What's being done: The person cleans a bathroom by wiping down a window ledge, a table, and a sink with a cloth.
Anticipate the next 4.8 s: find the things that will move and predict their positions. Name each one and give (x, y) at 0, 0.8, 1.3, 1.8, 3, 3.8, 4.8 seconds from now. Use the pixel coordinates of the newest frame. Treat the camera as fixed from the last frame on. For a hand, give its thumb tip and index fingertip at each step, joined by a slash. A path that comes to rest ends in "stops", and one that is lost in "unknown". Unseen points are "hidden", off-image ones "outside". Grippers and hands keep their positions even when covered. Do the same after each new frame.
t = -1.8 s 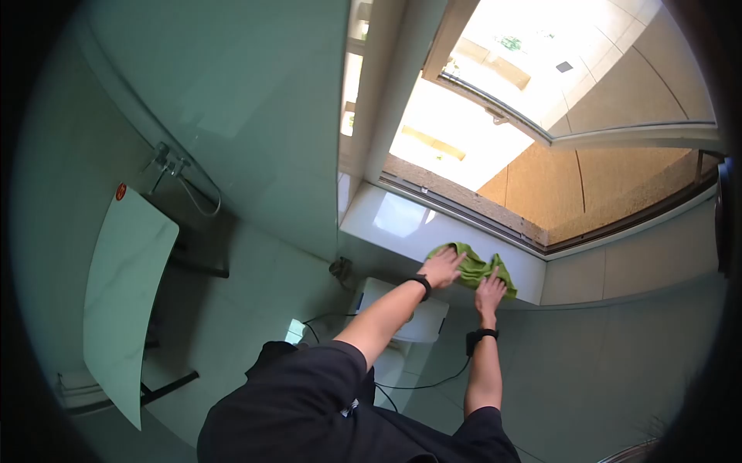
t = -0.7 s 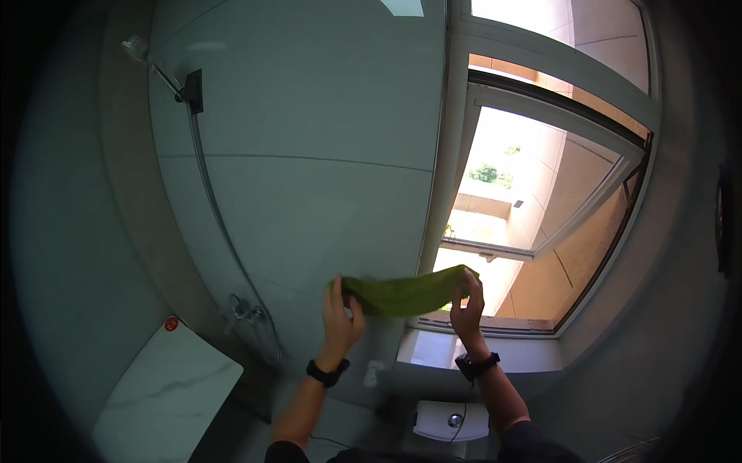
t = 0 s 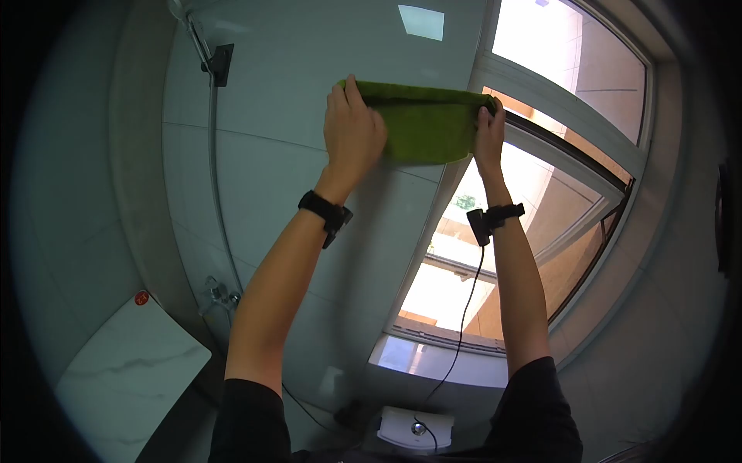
green cleaning cloth: (422, 123) (422, 188) (389, 280) (374, 335) (384, 261) (427, 404) (424, 365)
left hand: (370, 110)/(351, 80) (415, 184)/(401, 150) (382, 272)/(375, 245) (367, 334)/(357, 314) (389, 261)/(356, 227) (392, 380)/(403, 368) (409, 363)/(396, 347)
right hand: (483, 109)/(490, 98) (457, 182)/(443, 173) (418, 271)/(410, 263) (391, 323)/(395, 312) (386, 266)/(420, 248) (474, 387)/(477, 379) (445, 365)/(450, 362)

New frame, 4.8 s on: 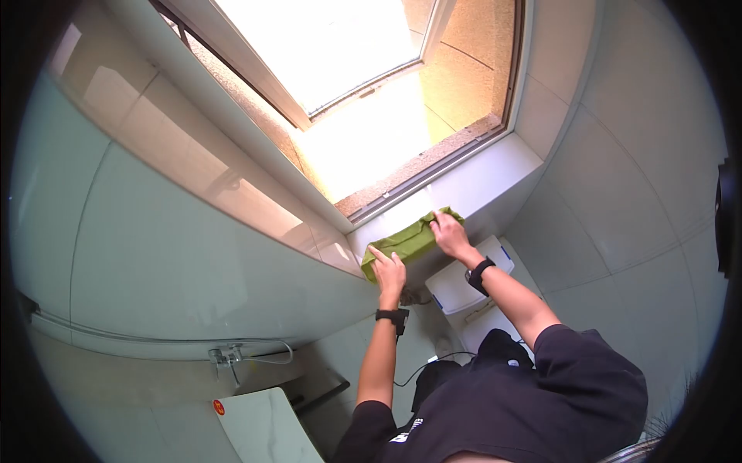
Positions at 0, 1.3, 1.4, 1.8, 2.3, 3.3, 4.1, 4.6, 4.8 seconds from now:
green cleaning cloth: (412, 242) (469, 194) (483, 186) (510, 160) (517, 152) (445, 210) (396, 239) (411, 266) (422, 315)
left hand: (394, 254)/(367, 248) (460, 205)/(450, 184) (475, 195)/(466, 174) (504, 168)/(502, 151) (515, 154)/(515, 140) (437, 212)/(418, 201) (392, 249)/(372, 236) (400, 303)/(395, 288) (392, 352)/(392, 347)
right hand: (432, 224)/(435, 213) (476, 192)/(477, 172) (494, 184)/(497, 165) (516, 162)/(518, 148) (520, 159)/(522, 151) (454, 214)/(458, 197) (406, 236)/(401, 216) (428, 258)/(421, 236) (464, 295)/(456, 284)

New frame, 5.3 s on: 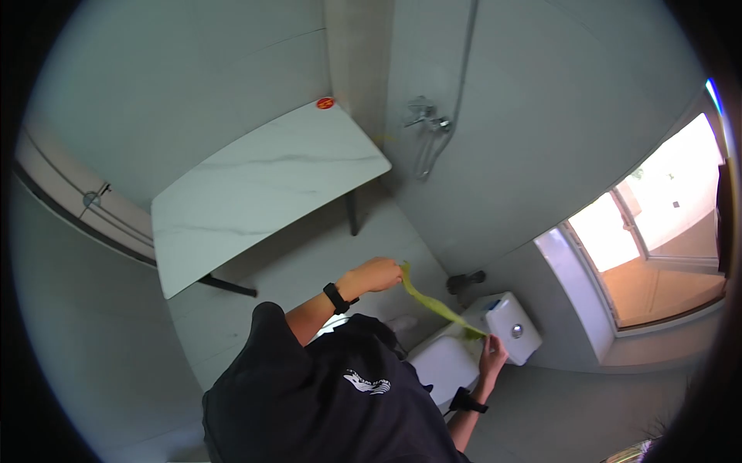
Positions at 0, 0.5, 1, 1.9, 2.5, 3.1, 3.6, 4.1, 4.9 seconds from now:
green cleaning cloth: (441, 309) (306, 300) (215, 257) (236, 224) (234, 223) (209, 263) (189, 261) (189, 252) (186, 234)
left hand: (400, 280)/(399, 280) (250, 281)/(254, 279) (183, 268)/(188, 266) (226, 231)/(211, 228) (223, 231)/(215, 231) (202, 272)/(193, 269) (177, 263)/(167, 266) (180, 255)/(173, 247) (180, 235)/(171, 232)
right hand: (488, 338)/(490, 335) (361, 292)/(361, 289) (253, 236)/(254, 235) (241, 218)/(247, 206) (240, 217)/(245, 207) (221, 265)/(220, 255) (195, 255)/(194, 241) (193, 247)/(191, 236) (187, 233)/(183, 223)

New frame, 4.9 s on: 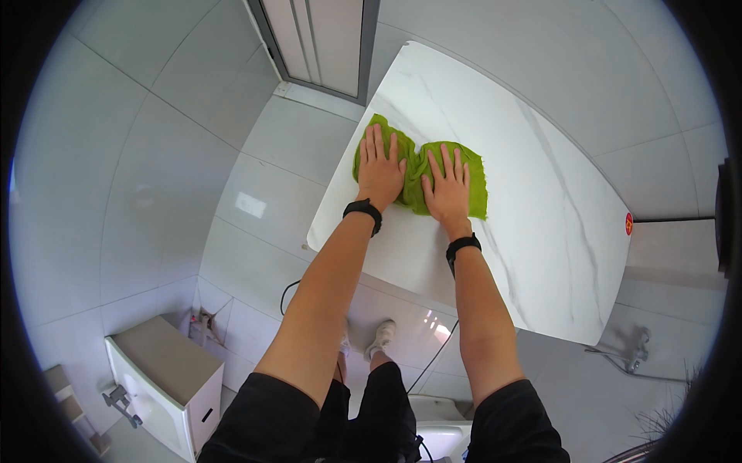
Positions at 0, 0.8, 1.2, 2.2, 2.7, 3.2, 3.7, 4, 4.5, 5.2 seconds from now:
green cleaning cloth: (419, 174) (433, 121) (434, 118) (439, 110) (444, 117) (479, 157) (484, 181) (488, 197) (499, 178) (513, 178)
left hand: (403, 160)/(391, 133) (422, 112)/(412, 89) (422, 108)/(413, 87) (429, 98)/(424, 78) (433, 111)/(428, 91) unknown
right hand: (424, 177)/(430, 151) (438, 124)/(438, 101) (438, 120)/(438, 98) (441, 115)/(444, 92) (445, 119)/(445, 97) (480, 159)/(477, 137) (485, 185)/(488, 163) (489, 206)/(489, 181) (504, 182)/(505, 161) (513, 181)/(519, 162)

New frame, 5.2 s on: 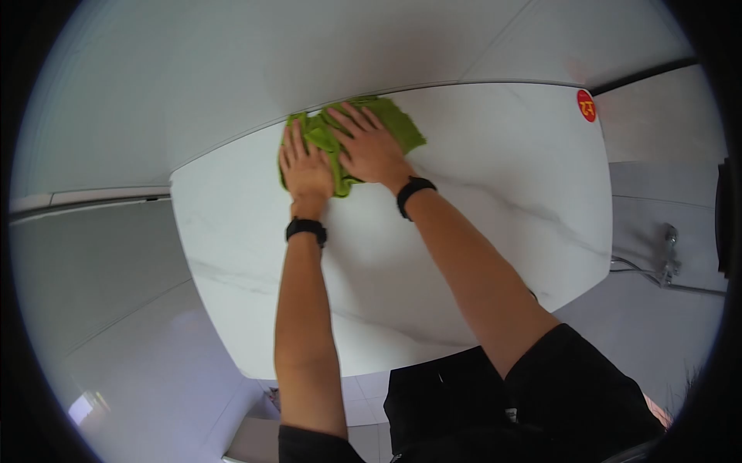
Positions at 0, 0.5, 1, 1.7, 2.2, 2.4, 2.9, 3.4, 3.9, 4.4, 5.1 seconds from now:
green cleaning cloth: (342, 144) (340, 142) (336, 142) (511, 113) (517, 119) (550, 141) (562, 234) (524, 327) (503, 330) (447, 246) (440, 299)
left hand: (322, 148)/(309, 125) (318, 142)/(298, 122) (315, 143)/(292, 131) (495, 120)/(484, 96) (509, 124)/(499, 97) (537, 146)/(532, 115) (559, 237)/(561, 209) (519, 341)/(513, 329) (473, 349)/(462, 340) (414, 252)/(396, 220) (417, 318)/(393, 309)
right hand: (340, 150)/(330, 123) (337, 146)/(328, 121) (336, 143)/(327, 117) (510, 109)/(507, 91) (527, 116)/(527, 94) (552, 140)/(550, 116) (565, 230)/(570, 204) (530, 325)/(533, 311) (514, 323)/(514, 307) (453, 256)/(440, 222) (447, 315)/(433, 294)

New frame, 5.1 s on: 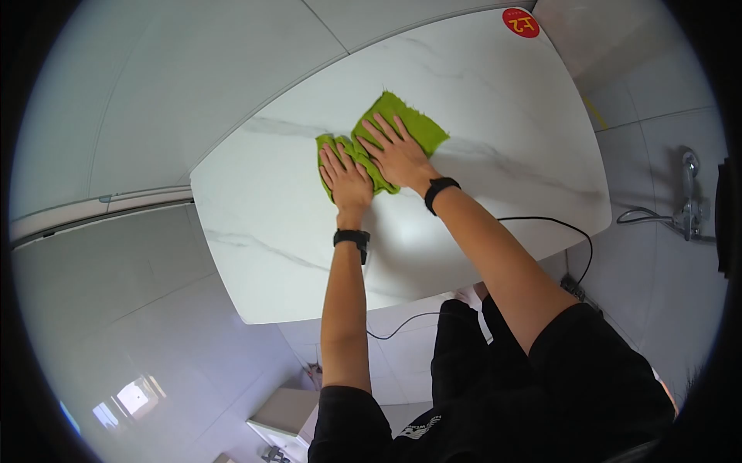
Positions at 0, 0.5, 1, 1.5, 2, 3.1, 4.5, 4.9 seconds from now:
green cleaning cloth: (376, 150) (388, 175) (360, 311) (260, 411) (263, 413) (253, 426) (283, 398) (290, 399)
left hand: (359, 162)/(339, 143) (373, 191)/(363, 176) (332, 336)/(327, 330) (274, 445)/(266, 445) (272, 445)/(266, 447) (273, 457)/(271, 457) (291, 410)/(290, 409) (296, 404)/(290, 404)
right hand: (372, 159)/(361, 136) (390, 171)/(378, 155) (387, 279)/(376, 270) (257, 368)/(245, 364) (257, 359)/(242, 357) (234, 386)/(233, 384) (277, 389)/(272, 386) (293, 398)/(284, 394)

